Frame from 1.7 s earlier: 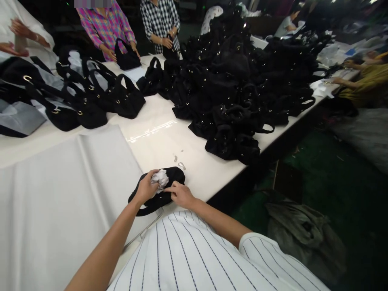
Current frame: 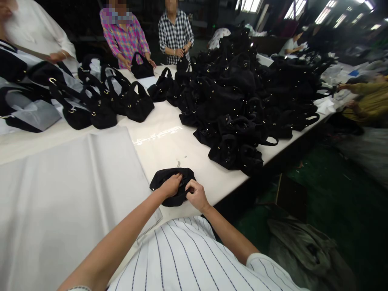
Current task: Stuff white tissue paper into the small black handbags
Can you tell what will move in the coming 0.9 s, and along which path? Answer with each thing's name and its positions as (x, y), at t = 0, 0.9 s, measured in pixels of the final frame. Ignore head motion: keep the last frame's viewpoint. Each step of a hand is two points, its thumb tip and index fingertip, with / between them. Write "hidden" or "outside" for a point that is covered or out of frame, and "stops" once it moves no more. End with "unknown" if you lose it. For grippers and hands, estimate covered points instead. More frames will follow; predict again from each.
right hand: (190, 194)/(188, 194) (198, 193)/(195, 194)

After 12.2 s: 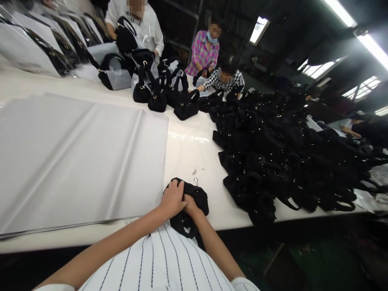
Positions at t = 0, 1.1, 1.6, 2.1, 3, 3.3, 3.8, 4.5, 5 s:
small black handbag: (189, 205) (195, 196) (199, 192) stops
large white tissue paper sheet: (85, 162) (85, 162) (85, 162) (85, 162) (69, 175) (86, 179) (99, 174) (138, 166) (165, 164)
left hand: (184, 201)/(184, 187) (198, 192)/(201, 182) (147, 182)/(152, 179) (117, 195)/(121, 191) (52, 195)/(58, 190) (21, 175)/(18, 175) (60, 158)/(54, 163) unknown

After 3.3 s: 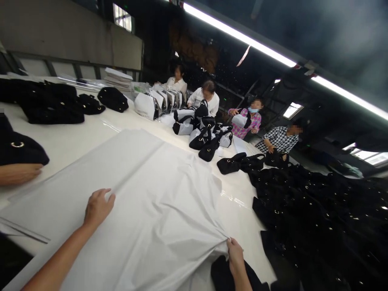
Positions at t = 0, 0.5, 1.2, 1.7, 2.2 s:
large white tissue paper sheet: (142, 214) (150, 212) (193, 224) (227, 240) (280, 262)
left hand: (113, 194)/(109, 191) (134, 185)/(127, 186) unknown
right hand: (226, 238)/(224, 238) (203, 226)/(203, 225) (205, 222)/(193, 227) (243, 246)/(231, 237) (274, 286)/(267, 276)

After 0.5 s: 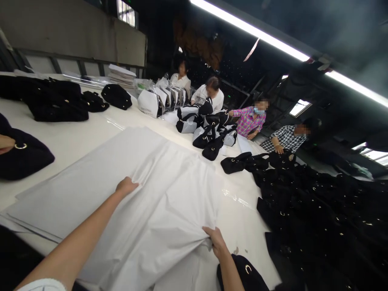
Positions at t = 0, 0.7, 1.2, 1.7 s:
large white tissue paper sheet: (155, 210) (197, 225) (234, 244) (289, 270)
right hand: (208, 227)/(207, 226) (210, 224)/(197, 228) (250, 252)/(238, 241) outside/(276, 285)

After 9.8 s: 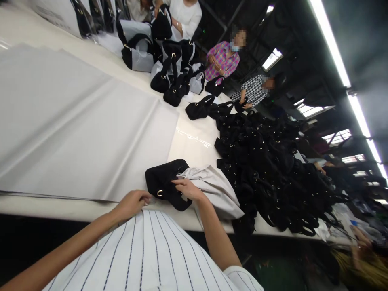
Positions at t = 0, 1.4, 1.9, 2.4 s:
small black handbag: hidden hidden (187, 201) (190, 208)
large white tissue paper sheet: hidden (147, 135) (161, 177) (167, 175)

